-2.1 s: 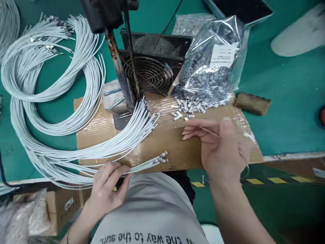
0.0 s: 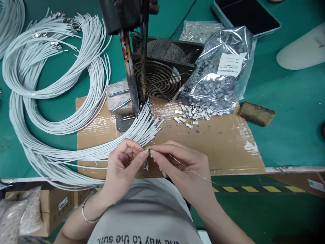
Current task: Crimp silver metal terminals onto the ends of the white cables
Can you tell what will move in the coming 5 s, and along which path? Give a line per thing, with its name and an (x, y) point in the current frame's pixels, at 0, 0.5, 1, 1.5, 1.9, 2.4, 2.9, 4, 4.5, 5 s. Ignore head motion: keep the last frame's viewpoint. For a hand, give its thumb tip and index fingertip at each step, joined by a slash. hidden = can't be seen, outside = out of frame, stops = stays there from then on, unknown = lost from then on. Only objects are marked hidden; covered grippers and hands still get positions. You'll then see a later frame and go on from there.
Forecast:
small bunch of white cables: (127, 165) (130, 162) (131, 164) (128, 162) (130, 162) (131, 159) (129, 157) (124, 146) (120, 139) (120, 135)
thin solder wire: (187, 167) (187, 160) (195, 168) (180, 177) (187, 161) (188, 160) (189, 155) (196, 159) (182, 155) (183, 149)
silver metal terminal: (150, 150) (152, 155) (155, 157) (149, 152) (151, 151) (152, 147) (151, 142) hidden (141, 126) (141, 122)
left hand: (149, 150)/(143, 155) (150, 155)/(142, 161) (149, 156)/(147, 163) (147, 150)/(147, 156) (145, 149)/(146, 151) (145, 147)/(145, 153) (145, 148)/(143, 152) (141, 138)/(138, 142) (138, 130)/(134, 133) (138, 126)/(134, 129)
right hand: (152, 152)/(146, 152) (151, 152)/(148, 156) (156, 158)/(153, 164) (152, 157)/(144, 157) (151, 152)/(147, 151) (154, 147)/(151, 152) (155, 141)/(152, 145) (173, 136)/(171, 148) (153, 135)/(156, 144) (152, 130)/(157, 139)

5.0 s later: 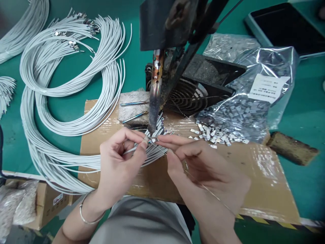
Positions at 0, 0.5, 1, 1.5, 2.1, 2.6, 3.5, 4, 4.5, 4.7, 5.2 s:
thin solder wire: (204, 186) (203, 182) (202, 179) (202, 178) (202, 178) (202, 179) (201, 180) stops
left hand: (149, 143)/(145, 147) (148, 140)/(145, 143) (148, 139)/(144, 143) (147, 137)/(146, 141) (147, 138)/(145, 141) (148, 139)/(145, 141) (146, 137)/(143, 142) (145, 137)/(143, 141) stops
right hand: (165, 151)/(172, 165) (166, 149)/(172, 161) (166, 147)/(172, 160) (164, 146)/(171, 158) (164, 147)/(168, 156) (164, 145)/(169, 157) (163, 150)/(170, 159) stops

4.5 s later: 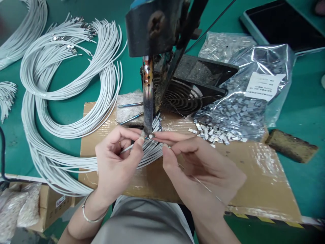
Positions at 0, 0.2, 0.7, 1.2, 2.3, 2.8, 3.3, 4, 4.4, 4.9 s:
small bunch of white cables: (126, 149) (126, 149) (125, 150) (126, 149) (126, 150) (127, 150) (126, 150) (124, 150) (124, 153) (126, 170)
thin solder wire: (197, 180) (196, 179) (195, 179) (195, 179) (195, 180) (195, 179) (195, 180) (196, 179) (206, 182) hidden
silver metal terminal: (151, 136) (151, 136) (150, 137) (151, 136) (151, 136) (151, 136) (150, 136) (151, 135) (160, 138) (178, 171)
left hand: (143, 138)/(140, 143) (142, 139)/(141, 143) (141, 139)/(141, 144) (142, 139)/(142, 144) (143, 139)/(141, 144) (144, 139)/(142, 144) (143, 138)/(142, 143) (140, 138)/(137, 144) (141, 142)/(139, 147) (143, 157)/(142, 161)
right hand: (162, 150)/(166, 160) (161, 150)/(165, 159) (162, 151)/(166, 161) (160, 150)/(166, 159) (161, 151)/(165, 160) (161, 149)/(165, 160) (160, 150)/(165, 160) (162, 149)/(166, 158) (172, 151)/(178, 163) (288, 164)/(265, 163)

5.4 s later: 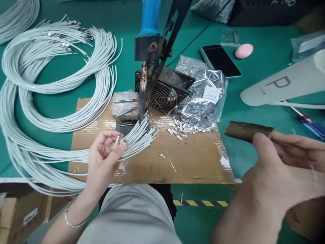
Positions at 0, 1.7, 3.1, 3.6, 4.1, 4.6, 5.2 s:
small bunch of white cables: (109, 152) (119, 156) (123, 160) (120, 165) (115, 163) (121, 160) (123, 165)
thin solder wire: hidden hidden (169, 159) (171, 160) (172, 161) (171, 164) (166, 174)
silver metal terminal: (162, 155) (162, 155) (141, 150) (143, 148) (145, 146) (140, 152) (140, 150)
brown sponge: (249, 131) (238, 133) stops
left hand: (126, 142)/(120, 137) (134, 141)/(132, 146) (138, 151)/(137, 155) (136, 154)/(134, 160) (132, 148)/(132, 155) (136, 149)/(135, 156) (137, 149)/(138, 154)
right hand: (241, 129)/(263, 132) (222, 138)/(197, 144) (141, 146)/(140, 149) (166, 136)/(167, 144) (150, 147)/(143, 147) (143, 150)/(138, 152) (142, 152)/(139, 152)

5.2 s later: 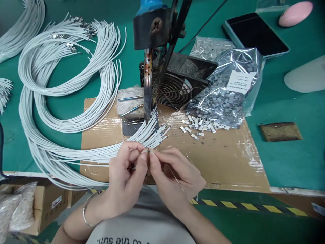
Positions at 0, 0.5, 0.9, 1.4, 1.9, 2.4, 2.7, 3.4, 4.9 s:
small bunch of white cables: (129, 167) (129, 166) (131, 170) (125, 164) (126, 162) (130, 160) (131, 159) (129, 148) (129, 140)
thin solder wire: (178, 182) (180, 177) (182, 176) (202, 174) (203, 165) (197, 167) (194, 166) (191, 166) (187, 159)
silver metal terminal: (149, 151) (147, 151) (160, 153) (173, 156) (167, 147) (154, 147) (153, 146) (154, 135) (150, 126)
left hand: (144, 151)/(146, 156) (146, 147)/(141, 156) (150, 156)/(145, 166) (142, 147)/(142, 155) (145, 148)/(144, 155) (147, 150)/(145, 156) (146, 148)/(145, 154) (145, 139)/(142, 142) (145, 130)/(143, 132)
right hand: (150, 154)/(146, 156) (151, 151)/(145, 157) (150, 152)/(153, 169) (174, 156)/(175, 156) (167, 146)/(169, 148) (157, 146)/(154, 150) (155, 145)/(153, 148) (166, 145)/(169, 153) (160, 140)/(166, 145)

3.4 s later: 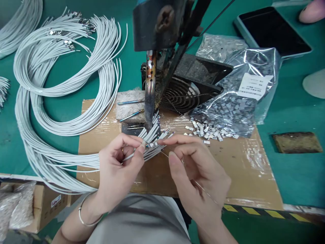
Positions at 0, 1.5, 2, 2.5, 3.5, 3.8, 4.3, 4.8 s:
small bunch of white cables: (127, 158) (128, 149) (127, 147) stops
thin solder wire: (196, 182) (192, 175) stops
silver metal terminal: (154, 144) (151, 134) (152, 131) stops
left hand: (145, 147)/(141, 151) (145, 138)/(143, 141) (144, 134)/(142, 139) stops
right hand: (168, 155)/(171, 165) (161, 150)/(168, 157) (161, 146)/(170, 156) (160, 148)/(168, 157) stops

